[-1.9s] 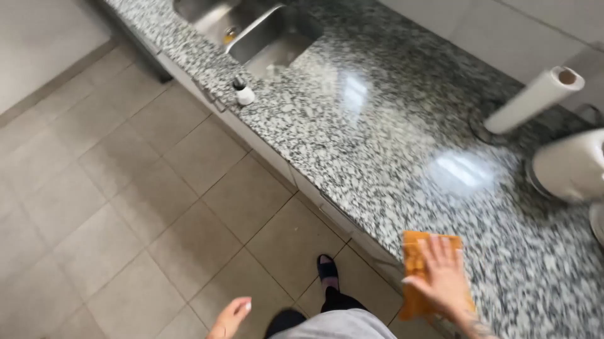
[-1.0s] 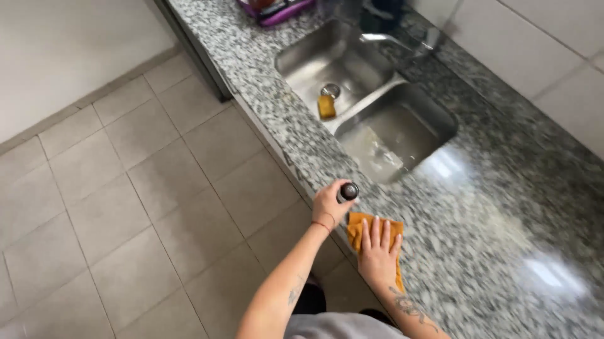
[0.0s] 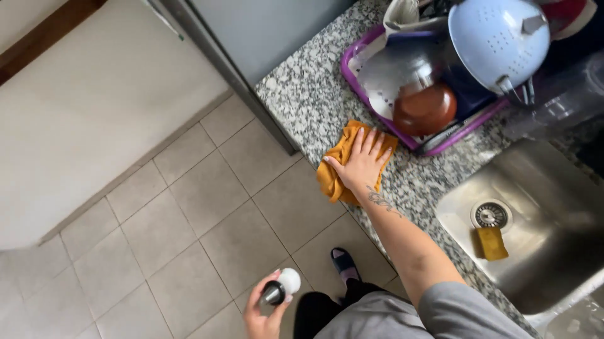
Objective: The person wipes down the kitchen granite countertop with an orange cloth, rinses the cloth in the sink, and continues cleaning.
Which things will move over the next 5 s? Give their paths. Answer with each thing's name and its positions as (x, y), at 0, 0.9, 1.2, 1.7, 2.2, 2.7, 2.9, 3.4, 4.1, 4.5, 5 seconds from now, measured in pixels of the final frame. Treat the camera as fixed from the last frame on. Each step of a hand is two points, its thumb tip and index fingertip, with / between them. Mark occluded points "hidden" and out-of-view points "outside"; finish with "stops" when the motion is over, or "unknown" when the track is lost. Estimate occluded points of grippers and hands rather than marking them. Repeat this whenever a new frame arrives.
orange cloth: (355, 162) (323, 47) (371, 5) outside (277, 78) (353, 163) (419, 236) (400, 200) (465, 145) (442, 255) outside
small white bottle with black and silver top: (280, 287) (214, 79) (210, 77) (204, 74) (196, 70) (238, 141) (296, 175) (372, 191) (397, 150) (476, 184) (575, 269)
left hand: (292, 295)/(276, 277) (218, 112)/(223, 90) unknown
right hand: (325, 156)/(363, 128) (316, 22)/(334, 5) outside outside (260, 56)/(278, 35) (348, 159)/(367, 140) (420, 236)/(445, 219) (404, 191)/(428, 172) (484, 133)/(516, 128) (468, 248)/(490, 229) outside

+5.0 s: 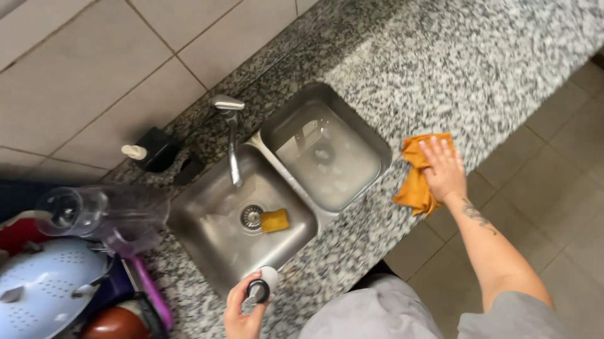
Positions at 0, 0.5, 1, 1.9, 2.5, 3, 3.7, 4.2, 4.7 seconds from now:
orange cloth: (424, 173) (441, 87) (449, 85) (449, 85) (495, 89) (498, 89) (458, 82) outside (463, 39)
small white bottle with black and silver top: (261, 286) (295, 245) (302, 202) (383, 173) (475, 107) (500, 103) (452, 98) (472, 87) (483, 90)
left hand: (269, 298)/(256, 278) (309, 247)/(288, 234) (314, 202)/(296, 189) (401, 164)/(390, 160) (515, 84)/(502, 90) (540, 85)/(521, 87) (479, 79)/(464, 81) (485, 61)/(476, 66) (504, 66)/(495, 69)
right hand: (424, 168)/(421, 144) (430, 71)/(446, 47) (312, 219)/(303, 196) (471, 97)/(487, 96) (518, 102)/(533, 66) (526, 90)/(514, 82) (465, 85)/(443, 71) outside (475, 27)/(471, 30)

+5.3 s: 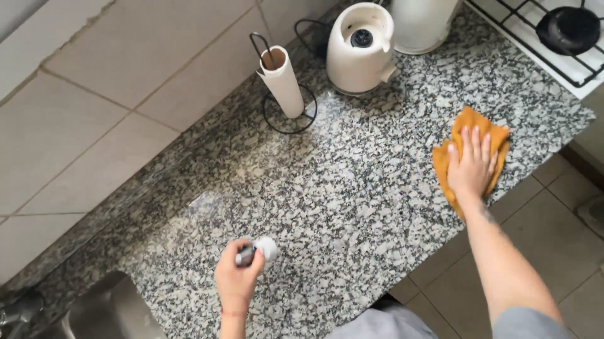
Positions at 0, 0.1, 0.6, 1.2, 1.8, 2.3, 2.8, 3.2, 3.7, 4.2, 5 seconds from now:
orange cloth: (471, 158) (450, 173) (336, 122) (360, 140) (315, 203) outside (274, 222) (110, 275) outside outside (127, 309)
small white bottle with black and silver top: (257, 251) (251, 218) (243, 131) (247, 125) stops
chrome swivel faucet: (11, 320) (11, 320) (11, 320) (11, 320) (11, 320) (11, 320) (11, 320) (11, 320) (11, 320) outside outside
left hand: (259, 251)/(251, 243) (257, 215)/(247, 208) (251, 118)/(238, 118) (247, 131)/(220, 119) outside outside outside outside outside outside outside
right hand: (443, 144)/(454, 128) (420, 164)/(434, 143) (319, 117)/(321, 98) (361, 151)/(338, 139) (285, 207)/(299, 183) outside (243, 219)/(264, 197) (93, 293)/(82, 274) outside outside (125, 327)/(119, 311)

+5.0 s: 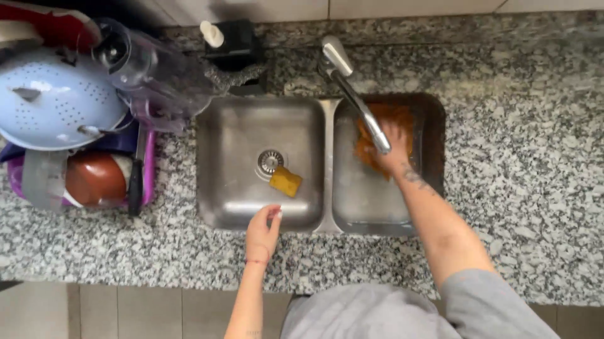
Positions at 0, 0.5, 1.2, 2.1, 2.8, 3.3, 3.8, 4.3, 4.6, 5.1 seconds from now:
orange cloth: (384, 137) (396, 158) (390, 160) (344, 174) (419, 164) (422, 155) (366, 214) (294, 184) (268, 168) (257, 166)
yellow sponge: (285, 181) (285, 181) (285, 181) (285, 181) (285, 181) (285, 181) (282, 207) (271, 188) (279, 182) (263, 146)
left hand: (279, 215)/(280, 208) (285, 214)/(287, 213) (280, 215)/(285, 212) (281, 213)/(283, 213) (281, 214)/(284, 214) (292, 207)/(280, 189) (283, 222)/(286, 200) (273, 173)/(278, 169) (276, 161)/(286, 166) (262, 161)/(273, 164)
right hand: (369, 150)/(371, 131) (378, 161)/(374, 156) (370, 162)/(373, 154) (343, 193)/(342, 175) (415, 176)/(418, 175) (406, 171)/(404, 163) (357, 217)/(367, 211) (279, 174)/(293, 167) (222, 162)/(239, 162) (236, 156)/(247, 164)

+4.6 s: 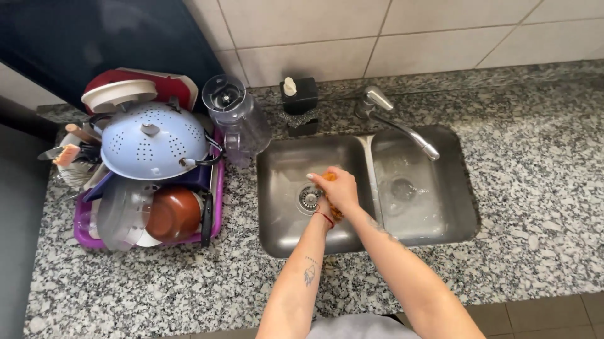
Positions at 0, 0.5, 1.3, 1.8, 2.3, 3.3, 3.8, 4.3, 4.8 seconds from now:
orange cloth: (332, 190) (322, 190) (397, 205) (433, 160) (405, 173) (332, 175) (338, 175) (336, 196) (341, 199)
yellow sponge: (332, 209) (322, 174) (302, 109) (301, 119) stops
chrome swivel faucet: (401, 127) (401, 127) (401, 127) (401, 127) (382, 104) (360, 132) stops
left hand: (329, 190)/(338, 193) (322, 188)/(329, 191) (314, 123)/(310, 117) (389, 128)/(392, 118) (384, 117)/(383, 85) (331, 166)/(330, 176) (337, 169)/(333, 179) (336, 193)/(331, 188) (331, 187)/(328, 186)
right hand: (307, 179)/(318, 180) (312, 178)/(318, 186) (392, 204)/(401, 193) (425, 166)/(429, 154) (401, 182)/(398, 168) (324, 169)/(329, 176) (343, 168)/(347, 176) (357, 97)/(366, 90) (359, 93)/(365, 87)

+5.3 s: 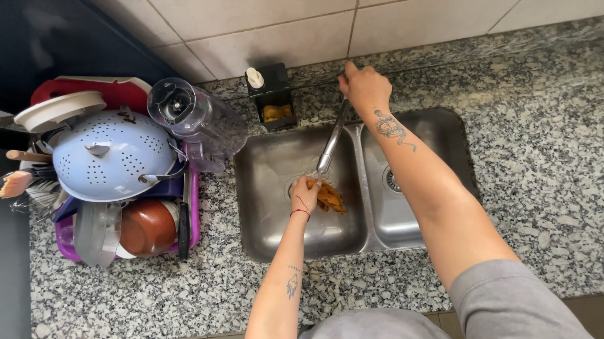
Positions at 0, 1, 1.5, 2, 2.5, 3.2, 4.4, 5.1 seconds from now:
orange cloth: (327, 196) (318, 185) (342, 189) (333, 192) (331, 204) (337, 183) hidden (323, 177)
left hand: (317, 182)/(314, 181) (312, 175)/(313, 169) (334, 183)/(333, 176) (320, 185)/(324, 177) (321, 196)/(320, 172) (326, 176)/(317, 163) (329, 163)/(315, 165) (309, 164)/(312, 169)
right hand: (342, 77)/(353, 72) (316, 172)/(316, 171) (347, 169)/(344, 165) (350, 176)/(348, 179) (336, 181)/(333, 179) (370, 178)/(364, 174) (310, 196)/(311, 188) (327, 201)/(340, 173)

